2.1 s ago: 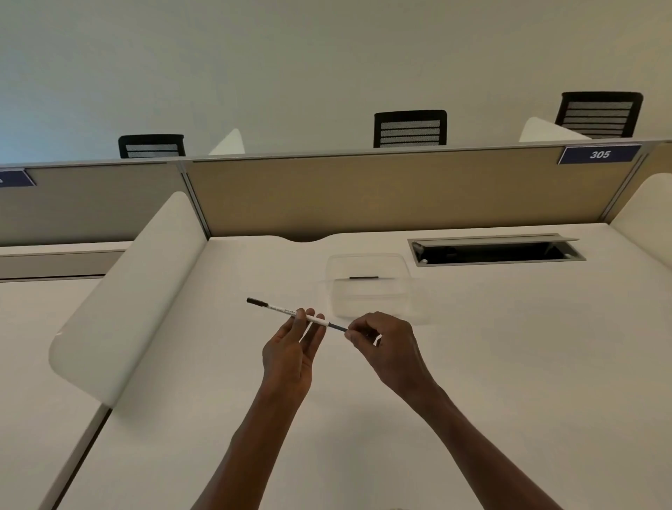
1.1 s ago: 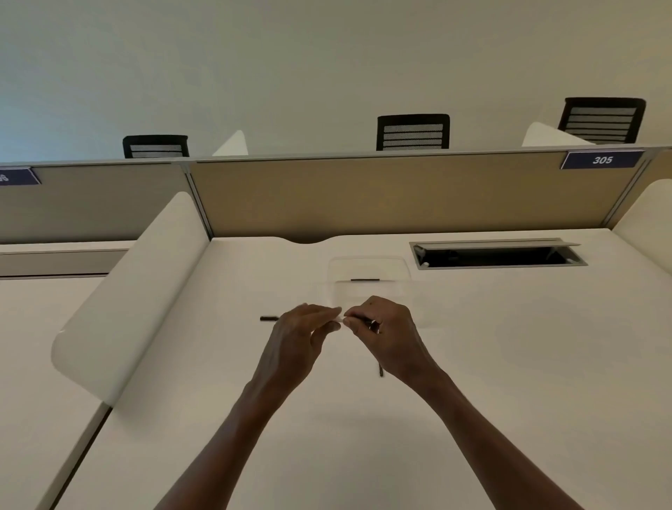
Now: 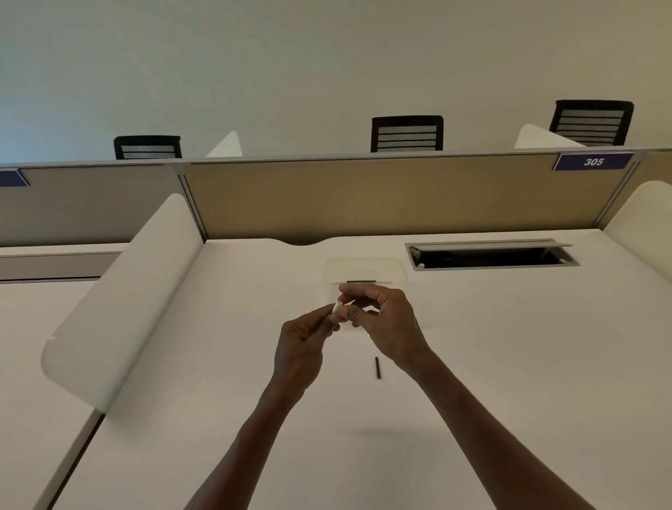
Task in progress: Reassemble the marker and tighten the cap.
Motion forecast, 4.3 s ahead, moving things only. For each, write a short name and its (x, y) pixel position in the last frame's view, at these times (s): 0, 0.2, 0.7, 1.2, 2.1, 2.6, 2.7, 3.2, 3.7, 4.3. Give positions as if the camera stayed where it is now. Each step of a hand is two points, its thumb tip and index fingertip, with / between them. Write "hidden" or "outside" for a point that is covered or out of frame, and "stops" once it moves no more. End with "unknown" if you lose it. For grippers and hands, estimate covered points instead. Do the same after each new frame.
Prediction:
white marker with black cap: (331, 315) (332, 317) (324, 317) (323, 314) (324, 312) (327, 312) (327, 312) (322, 320) (319, 328) (316, 331)
short black marker end plug: (378, 368) (378, 368) (378, 368) (378, 363) (367, 313) (347, 304) (349, 300) (350, 302) (354, 306) hidden
left hand: (336, 313)/(343, 299) (336, 316)/(343, 302) (327, 318)/(333, 308) (325, 315)/(330, 305) (329, 313)/(335, 302) (334, 312)/(340, 301) (334, 313)/(339, 301) (337, 314)/(340, 304) (344, 318)/(347, 308) (344, 320)/(352, 312)
right hand: (342, 306)/(341, 288) (344, 305)/(342, 290) (377, 336)/(386, 349) (372, 369)/(387, 373) (374, 321)/(372, 320) (357, 306)/(355, 303) (359, 303)/(357, 300) (361, 302)/(356, 298) (366, 302)/(354, 299) (356, 314)/(352, 311)

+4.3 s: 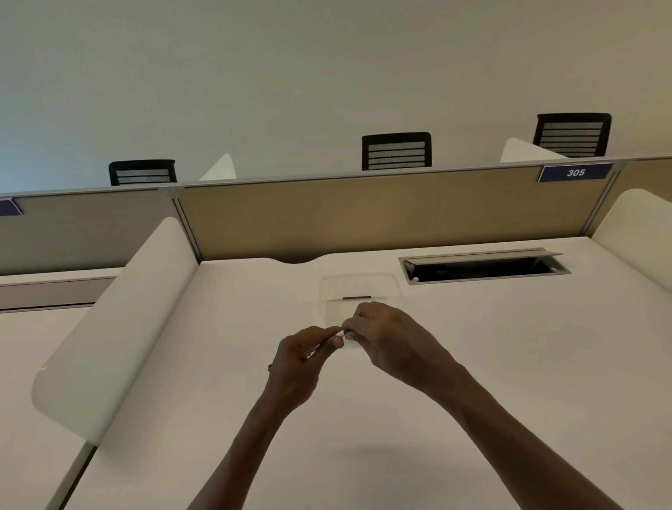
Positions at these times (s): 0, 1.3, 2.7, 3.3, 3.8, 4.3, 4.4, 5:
white marker with black cap: (311, 351) (298, 349) (301, 321) (297, 319) (295, 313) (291, 308) (294, 311) (299, 310)
left hand: (338, 340)/(346, 330) (332, 351)/(337, 336) (318, 327)/(328, 325) (316, 324)/(326, 325) (312, 317)/(323, 317) stops
right hand: (350, 333)/(346, 330) (344, 342)/(350, 359) (341, 335)/(345, 347) (341, 333)/(343, 344) (332, 320)/(343, 344) (329, 329)/(345, 343) (333, 329)/(347, 343) (331, 331)/(345, 349)

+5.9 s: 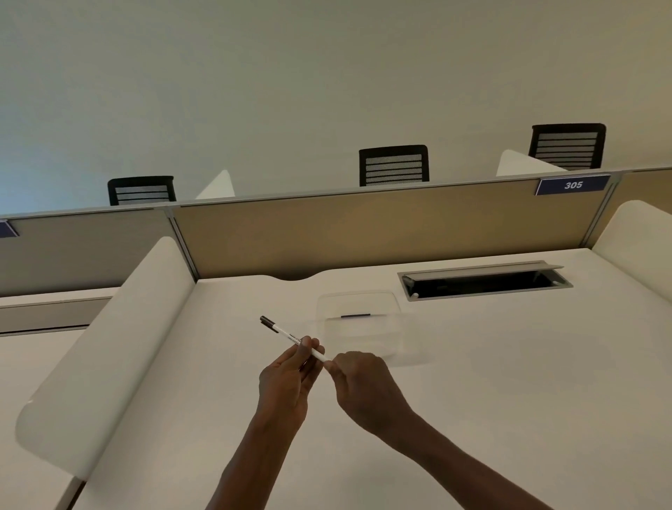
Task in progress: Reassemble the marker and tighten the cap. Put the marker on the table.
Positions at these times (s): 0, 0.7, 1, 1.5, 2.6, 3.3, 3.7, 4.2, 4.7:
white marker with black cap: (295, 340) (300, 337) (307, 341) (344, 339) hidden hidden (375, 323) (374, 324) (374, 334)
left hand: (308, 342)/(317, 343) (308, 341)/(320, 335) (317, 339)/(330, 336) (333, 342)/(349, 352) (335, 412)/(306, 386) stops
right hand: (330, 364)/(343, 384) (332, 355)/(334, 366) (330, 341)/(345, 367) (347, 332)/(346, 329) (375, 307)/(371, 331) (376, 300)/(379, 333) (371, 307)/(375, 335) stops

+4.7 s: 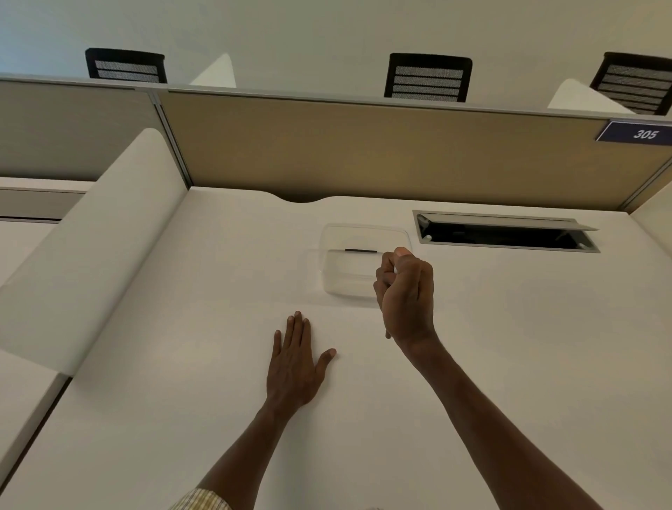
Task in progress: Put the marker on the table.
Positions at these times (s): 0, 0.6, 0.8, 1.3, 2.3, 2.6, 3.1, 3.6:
white marker with black cap: (395, 286) (394, 293) (394, 297) (400, 292) (378, 292) (369, 324) (362, 358) (358, 358)
left hand: (330, 349)/(301, 318) (331, 348)/(302, 317) (330, 348)/(302, 318) (326, 322)/(312, 308) (339, 302)/(340, 289) (335, 304)/(338, 283) (323, 324)/(323, 299) (312, 349)/(310, 324)
right hand: (397, 253)/(391, 289) (395, 256)/(391, 292) (401, 246)/(405, 280) (423, 243)/(416, 279) (430, 282)/(409, 285) (397, 343)/(392, 350) (369, 380)/(372, 391) (352, 378)/(363, 387)

